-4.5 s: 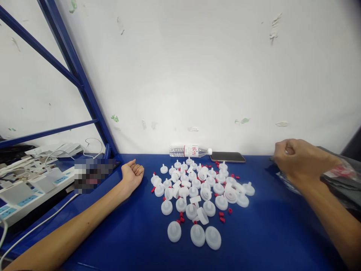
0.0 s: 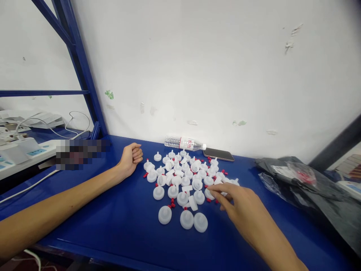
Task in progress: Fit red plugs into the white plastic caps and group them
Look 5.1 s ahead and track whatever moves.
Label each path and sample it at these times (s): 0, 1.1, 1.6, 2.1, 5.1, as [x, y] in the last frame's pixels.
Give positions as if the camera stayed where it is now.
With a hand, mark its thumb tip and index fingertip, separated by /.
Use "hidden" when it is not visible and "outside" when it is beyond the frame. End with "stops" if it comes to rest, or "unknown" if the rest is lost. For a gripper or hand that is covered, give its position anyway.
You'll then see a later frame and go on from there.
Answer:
white plastic cap: [187, 219] [187, 219] [187, 219] [187, 219] [233, 216]
right hand: [214, 191]/[206, 192] [202, 217]/[198, 220] [205, 216]/[201, 219] unknown

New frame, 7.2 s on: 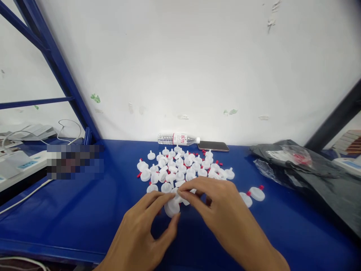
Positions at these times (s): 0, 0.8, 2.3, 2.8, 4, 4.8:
white plastic cap: [172, 206] [178, 201] [269, 203] stops
white plastic cap: hidden hidden [187, 197] [191, 201] [182, 219] [230, 199]
small red plug: [178, 193] [183, 191] [276, 198] stops
small red plug: hidden hidden hidden [172, 198] [180, 213] hidden
left hand: [174, 213]/[180, 194] [176, 213]/[175, 187] [175, 208]/[180, 209] [174, 204]/[182, 195] [183, 217]/[179, 219] [169, 201]/[172, 193]
right hand: [182, 194]/[174, 197] [185, 193]/[179, 190] [195, 205]/[185, 195] [196, 213]/[194, 199] [186, 223]/[181, 222] [221, 188]/[218, 182]

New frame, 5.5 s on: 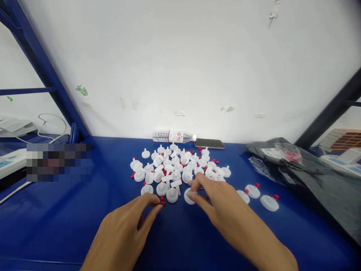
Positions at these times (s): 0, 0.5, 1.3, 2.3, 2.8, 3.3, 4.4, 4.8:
white plastic cap: [190, 196] [178, 214] [177, 215] [205, 214] [215, 204] hidden hidden hidden
white plastic cap: [172, 195] [172, 195] [172, 195] [172, 195] [172, 195] [174, 202] [170, 215] [161, 216]
small red plug: [162, 202] [167, 215] [170, 212] [201, 203] [237, 192] stops
left hand: [158, 207]/[160, 208] [169, 216]/[177, 217] [171, 213]/[180, 210] [162, 201]/[165, 197] [159, 205]/[163, 202] [158, 202]/[162, 199] [167, 210]/[173, 207] [162, 198]/[146, 196]
right hand: [193, 195]/[192, 198] [173, 222]/[166, 199] [177, 229]/[164, 203] [207, 221]/[196, 203] [220, 210]/[209, 191] [176, 204]/[171, 200] [171, 218]/[168, 214] [157, 225]/[143, 194]

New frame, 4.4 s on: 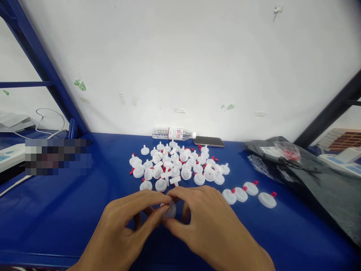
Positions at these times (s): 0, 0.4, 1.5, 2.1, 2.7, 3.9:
white plastic cap: [169, 210] [160, 211] [239, 203] [244, 199] stops
white plastic cap: [225, 169] [225, 169] [225, 169] [225, 169] [191, 217] [180, 219]
small red plug: [165, 205] [160, 196] hidden [250, 194] stops
small red plug: hidden hidden [160, 194] [160, 194] hidden [179, 214]
left hand: [165, 206]/[172, 203] [161, 193]/[145, 191] [156, 194]/[159, 187] [158, 185]/[163, 182] [157, 198]/[162, 203] [179, 211]/[187, 219]
right hand: [169, 213]/[167, 209] [156, 220]/[142, 190] [225, 197]/[224, 181] [227, 162]/[224, 163] [193, 217]/[189, 212] [178, 226]/[179, 207]

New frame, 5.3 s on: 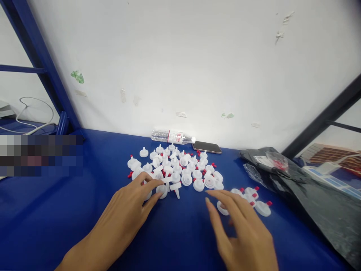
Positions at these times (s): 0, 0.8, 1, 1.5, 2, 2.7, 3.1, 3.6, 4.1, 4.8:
white plastic cap: [162, 191] [186, 186] [184, 187] [180, 194] [172, 203] [172, 209] [201, 202] [201, 202] [201, 202] hidden
white plastic cap: [147, 195] [147, 195] [147, 195] [147, 195] [147, 195] [147, 195] [149, 195] [153, 196] [159, 202] hidden
white plastic cap: [176, 187] [176, 187] [176, 187] [176, 187] [176, 187] [176, 187] [176, 187] [176, 187] [185, 189] [182, 186]
small red plug: hidden hidden hidden hidden [162, 198] [167, 201] [199, 195] hidden hidden hidden
left hand: [158, 189]/[163, 185] [144, 186]/[147, 188] [142, 184]/[144, 186] [141, 184]/[141, 188] [168, 197]/[167, 198] [172, 200]/[165, 173] [152, 189]/[152, 184] [154, 193]/[153, 195] [160, 196]/[165, 193] [164, 198]/[172, 192]
right hand: [211, 205]/[208, 192] [185, 190]/[184, 178] [184, 190]/[181, 178] [177, 199]/[170, 182] [169, 209]/[165, 183] [168, 216]/[161, 202] [202, 207]/[197, 196] [189, 194]/[183, 179] [190, 195]/[187, 195] [184, 192]/[184, 192]

